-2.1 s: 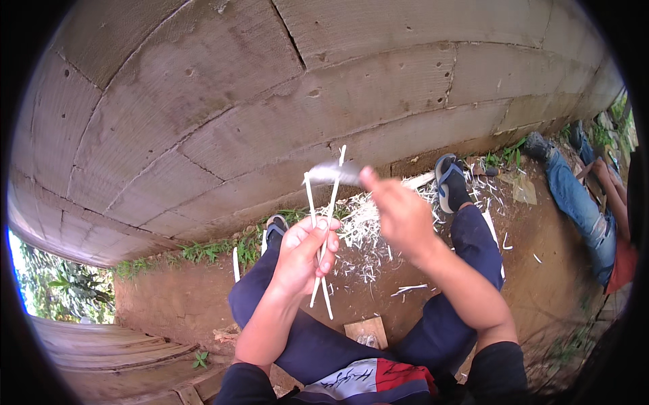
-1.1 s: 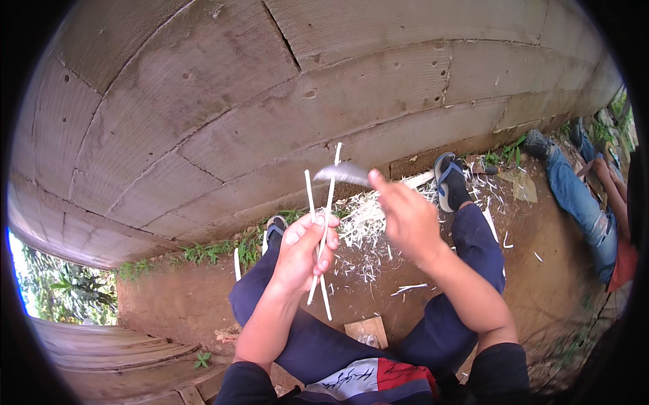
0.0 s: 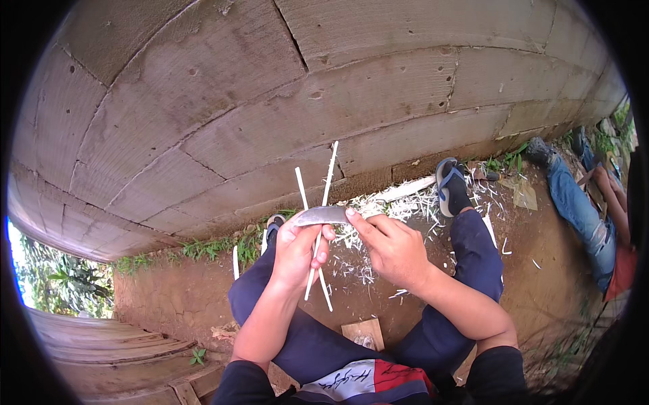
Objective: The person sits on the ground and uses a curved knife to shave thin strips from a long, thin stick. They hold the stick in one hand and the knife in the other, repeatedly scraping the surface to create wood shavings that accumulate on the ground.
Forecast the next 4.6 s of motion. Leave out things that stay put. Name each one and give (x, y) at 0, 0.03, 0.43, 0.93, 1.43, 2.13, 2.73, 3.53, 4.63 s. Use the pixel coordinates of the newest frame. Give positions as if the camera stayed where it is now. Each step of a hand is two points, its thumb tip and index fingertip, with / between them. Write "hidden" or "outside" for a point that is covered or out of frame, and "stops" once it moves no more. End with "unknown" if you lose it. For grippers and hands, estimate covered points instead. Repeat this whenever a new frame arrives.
curved knife with wooden handle: (343, 216) (344, 210) (341, 212) (343, 204) (358, 183) (400, 156) (427, 157) (425, 168) (345, 215)
long thin pale stick: (321, 221) (321, 220) (320, 222) (323, 224) (323, 223) (327, 224) (364, 223) (368, 208) (326, 193)
thin pale stick: (314, 240) (314, 239) (314, 241) (316, 244) (315, 241) (317, 243) (335, 239) (344, 235) (306, 236)
left hand: (313, 213)/(328, 213) (313, 213)/(327, 213) (312, 214)/(328, 214) (318, 217)/(333, 218) (315, 213)/(331, 215) (320, 218)/(335, 221) (353, 244)/(353, 238) (355, 239)/(354, 233) (313, 211)/(327, 204)
right hand: (375, 228)/(353, 203) (374, 230)/(350, 205) (376, 224)/(352, 196) (373, 232)/(350, 204) (383, 212)/(366, 180) (408, 177)/(403, 151) (398, 175)/(406, 146) (398, 183)/(403, 159) (368, 227)/(353, 202)

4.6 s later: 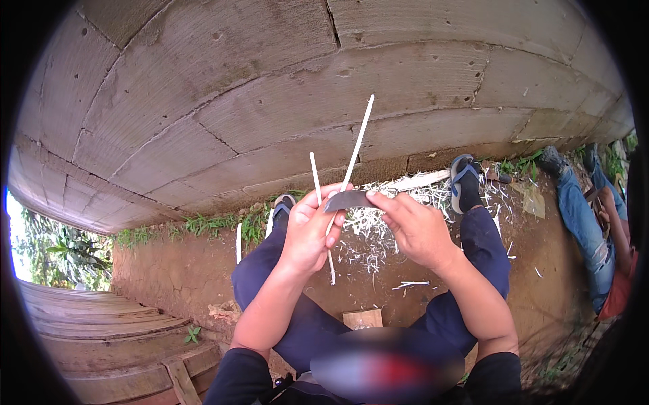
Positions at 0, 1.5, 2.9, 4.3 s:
curved knife with wooden handle: (365, 199) (372, 182) (383, 179) (379, 172)
left hand: (333, 193)/(347, 186) (339, 200)/(351, 197) (335, 199)/(349, 201) (332, 201)/(345, 204)
right hand: (387, 214)/(375, 187) (396, 207)/(380, 175) (391, 196)/(394, 179) (384, 189)/(394, 192)

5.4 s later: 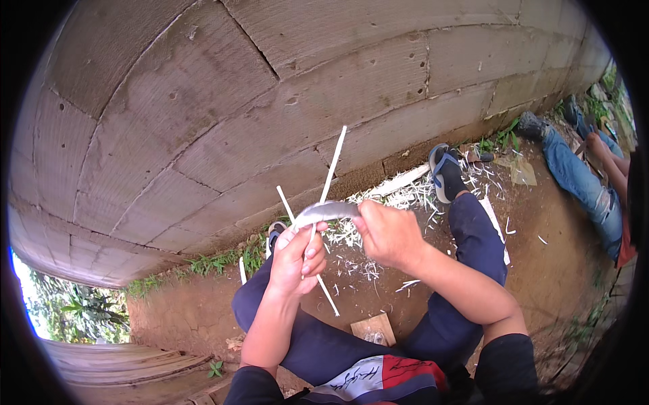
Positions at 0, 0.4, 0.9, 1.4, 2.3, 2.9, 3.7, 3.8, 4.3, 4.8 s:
curved knife with wooden handle: (350, 211) (349, 191) (348, 203) (348, 196) (371, 164) (351, 202) (367, 186) (363, 194) (356, 194) (354, 194)
long thin pale stick: (324, 196) (324, 204) (324, 204) (313, 188) (329, 194) (332, 193) (326, 193) (328, 189) (327, 195) (325, 201)
thin pale stick: (308, 251) (309, 254) (307, 255) (303, 266) (315, 263) (315, 265) (306, 251) (303, 251) (302, 252) (297, 254)
left hand: (306, 222)/(321, 225) (307, 225)/(323, 228) (307, 226)/(323, 230) (295, 231)/(306, 232) (309, 228)/(324, 235) (309, 233)/(324, 240) (319, 234)/(323, 236) (316, 233)/(322, 235) (317, 233)/(322, 239) (314, 238)/(318, 242)
right hand: (356, 212)/(367, 213) (355, 202)/(368, 204) (354, 205)/(366, 206) (355, 199)/(365, 199) (374, 182)/(384, 186) (356, 203)/(366, 202) (375, 196)/(386, 199) (370, 206)/(380, 205) (362, 203)/(373, 204) (362, 194)/(375, 195)

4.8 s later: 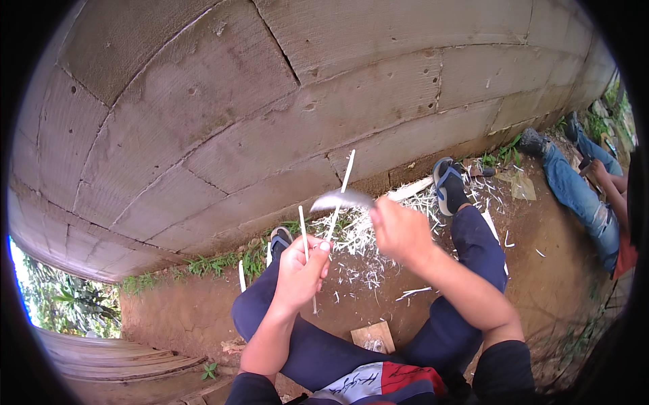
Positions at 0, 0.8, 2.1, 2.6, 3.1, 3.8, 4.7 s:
curved knife with wooden handle: (365, 201) (362, 213) (369, 186) (373, 194) (383, 181) (368, 202) (360, 215)
thin pale stick: (307, 258) (320, 249) (309, 248) (314, 250) (317, 254) (317, 254) (316, 260)
right hand: (373, 202)/(385, 204) (373, 215)/(383, 219) (373, 201)/(385, 205) (375, 213)/(386, 215) (385, 198)/(395, 201) (377, 210)/(389, 212) (368, 220)/(380, 222)

